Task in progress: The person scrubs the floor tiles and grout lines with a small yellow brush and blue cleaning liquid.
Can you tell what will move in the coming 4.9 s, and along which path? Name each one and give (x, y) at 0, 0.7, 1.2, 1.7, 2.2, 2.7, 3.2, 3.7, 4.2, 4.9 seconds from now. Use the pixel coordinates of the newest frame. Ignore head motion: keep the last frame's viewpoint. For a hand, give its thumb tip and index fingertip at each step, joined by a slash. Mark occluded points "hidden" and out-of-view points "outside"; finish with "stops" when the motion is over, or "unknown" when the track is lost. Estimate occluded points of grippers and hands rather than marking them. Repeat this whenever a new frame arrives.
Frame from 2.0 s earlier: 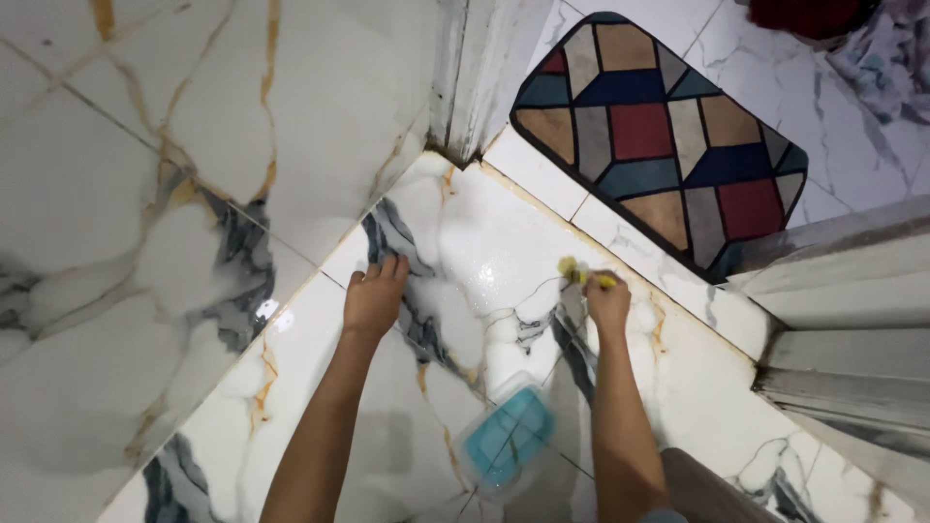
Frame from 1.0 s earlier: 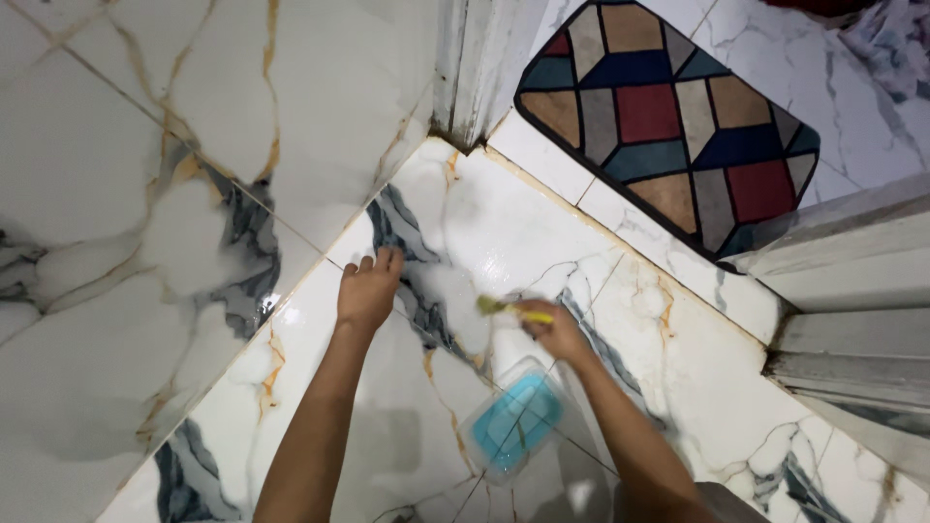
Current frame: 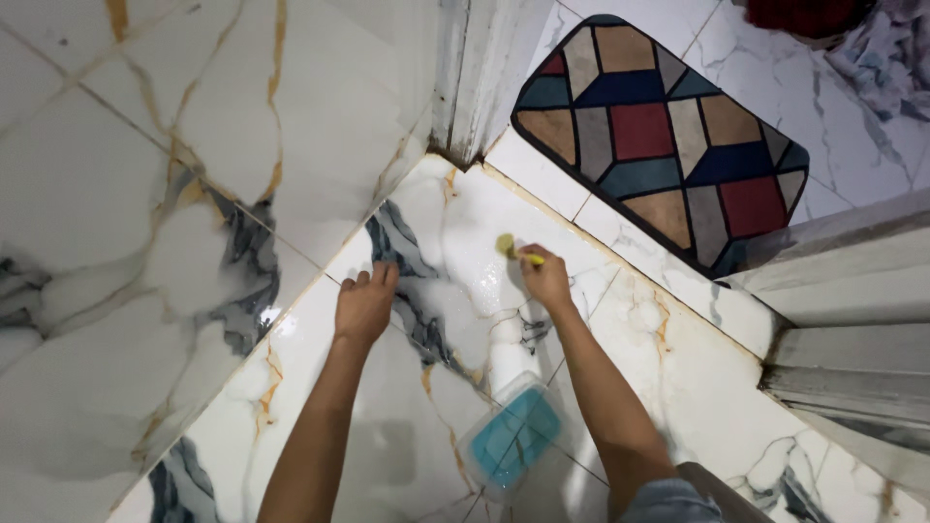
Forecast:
small yellow brush: (519, 253) (518, 231) (521, 237) (521, 211) (476, 218) (500, 199) (488, 222) (527, 217) (547, 249) (558, 422)
left hand: (380, 293)/(390, 264) (377, 292)/(385, 263) (379, 295)/(387, 261) (373, 296)/(384, 262) (377, 293)/(387, 262) (380, 300)/(391, 266) (389, 294)/(402, 261) (393, 292)/(404, 261) (414, 294)/(423, 264) (457, 290)/(475, 261)
right hand: (530, 256)/(528, 251) (522, 235)/(518, 232) (527, 236)/(526, 233) (523, 208)/(525, 210) (481, 218)/(479, 217) (504, 200)/(502, 194) (494, 227)/(493, 223) (532, 219)/(532, 217) (554, 247)/(552, 247) (560, 420)/(558, 417)

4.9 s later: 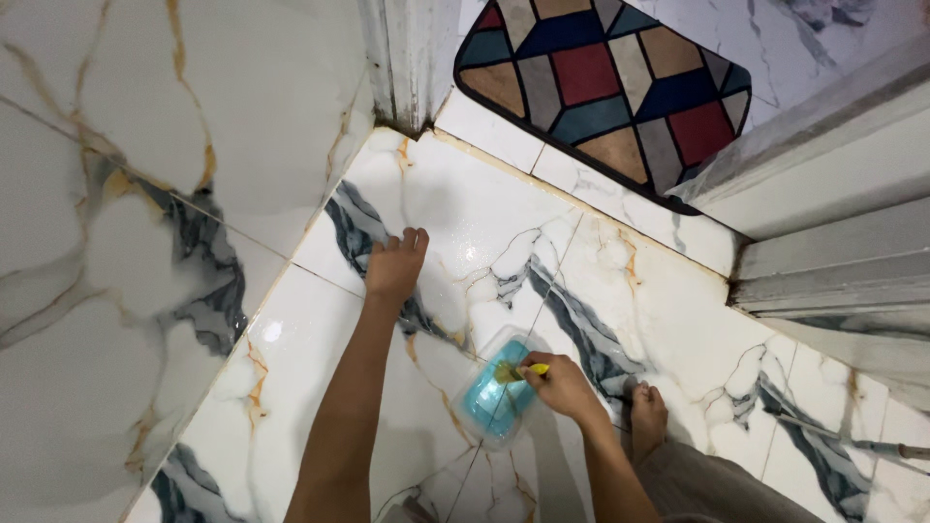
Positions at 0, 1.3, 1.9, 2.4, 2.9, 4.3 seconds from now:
small yellow brush: (522, 372) (465, 237) (490, 209) (513, 198) (482, 175) (453, 198)
left hand: (405, 263)/(417, 231) (340, 276)/(343, 244) (323, 283)/(328, 250) (322, 286)/(325, 252) (333, 284)/(337, 250) (311, 285)/(316, 252)
right hand: (523, 370)/(522, 368) (474, 240)/(473, 238) (490, 205)/(490, 208) (517, 196)/(514, 198) (488, 175)/(488, 178) (458, 193)/(458, 198)

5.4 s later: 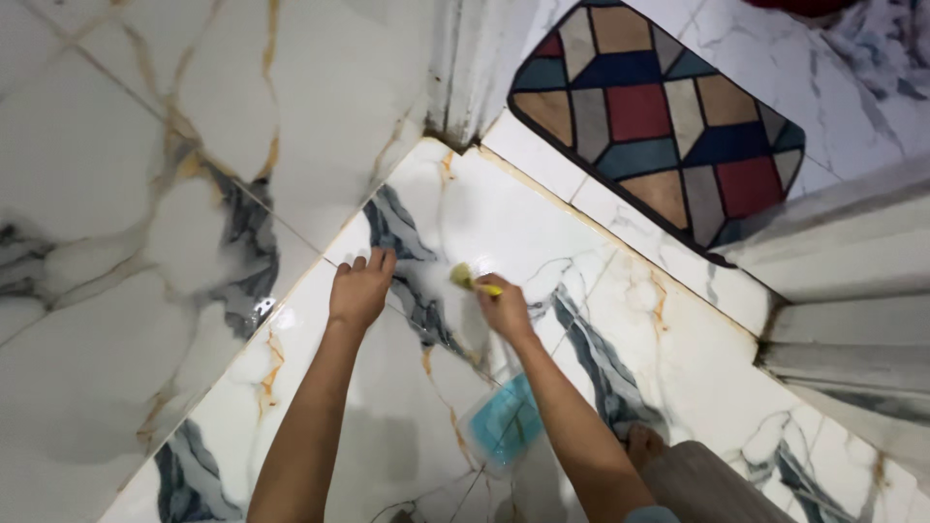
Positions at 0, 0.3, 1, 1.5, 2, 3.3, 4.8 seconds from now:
small yellow brush: (475, 283) (594, 306) (633, 278) (665, 280) (607, 231) (649, 264) (718, 333)
left hand: (372, 283)/(385, 252) (387, 284)/(403, 252) (488, 280)/(507, 255) (505, 283)/(524, 259) (482, 286)/(502, 258) (454, 274)/(466, 248) (522, 281)/(545, 261)
right hand: (483, 294)/(480, 287) (603, 309)/(593, 308) (639, 283)/(638, 281) (672, 285)/(668, 283) (615, 242)/(616, 233) (651, 270)/(650, 264) (716, 340)/(714, 331)

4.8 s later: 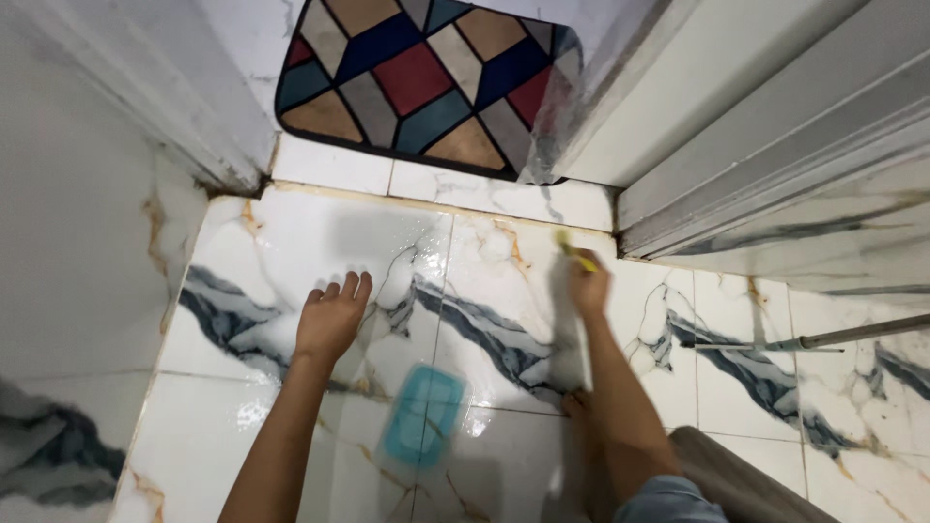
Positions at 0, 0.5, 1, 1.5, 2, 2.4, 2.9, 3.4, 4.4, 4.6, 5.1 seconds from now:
small yellow brush: (575, 251) (441, 404) (491, 317) (497, 274) (498, 262) (480, 259) (487, 220) (506, 242) (476, 272) (489, 235) (479, 283)
left hand: (346, 306)/(359, 275) (359, 280)/(367, 250) (365, 291)/(374, 261) (330, 304)/(338, 272) (337, 303)/(345, 275) (341, 301)/(349, 271) (326, 320)/(336, 286) (311, 323)/(324, 286) (322, 315)/(334, 281) (321, 317)/(336, 282) (328, 311)/(339, 281)
right hand: (576, 259)/(572, 251) (447, 409)/(440, 401) (497, 323)/(491, 319) (501, 278)/(499, 273) (500, 268)/(497, 265) (485, 267)/(483, 260) (493, 221)/(492, 219) (509, 250)/(505, 243) (490, 276)/(481, 267) (493, 245)/(485, 237) (490, 291)/(483, 282)

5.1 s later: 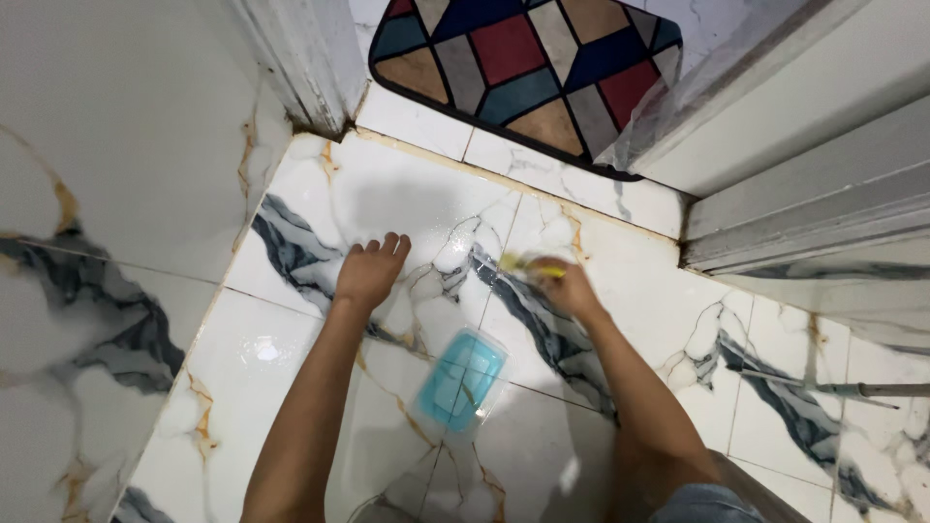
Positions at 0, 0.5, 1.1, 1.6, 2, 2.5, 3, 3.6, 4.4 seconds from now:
small yellow brush: (530, 267) (530, 259) (567, 260) (525, 292) (556, 236) (549, 245) (536, 279) (544, 232) (535, 218)
right hand: (540, 277)/(534, 267) (537, 269)/(533, 258) (566, 274)/(561, 264) (542, 290)/(536, 283) (555, 248)/(553, 240) (553, 254)/(553, 245) (540, 300)/(536, 286) (547, 245)/(540, 237) (538, 229)/(534, 219)

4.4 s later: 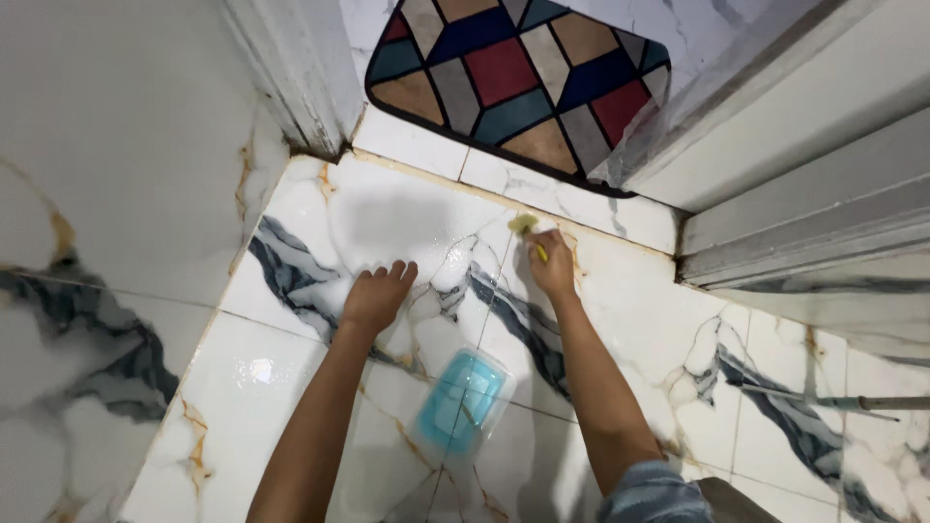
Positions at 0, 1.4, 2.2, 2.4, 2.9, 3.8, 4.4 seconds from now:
small yellow brush: (530, 237) (582, 305) (486, 415) (529, 355) (535, 313) (524, 328) (586, 308)
left hand: (391, 295)/(409, 267) (386, 294)/(407, 263) (405, 283)/(421, 256) (408, 284)/(422, 258) (398, 289)/(414, 262) (394, 292)/(413, 262) (394, 297)/(415, 266)
right hand: (533, 247)/(529, 238) (584, 322)/(579, 309) (496, 432)/(482, 422) (534, 364)/(522, 356) (543, 324)/(535, 314) (535, 345)/(524, 329) (586, 320)/(583, 310)

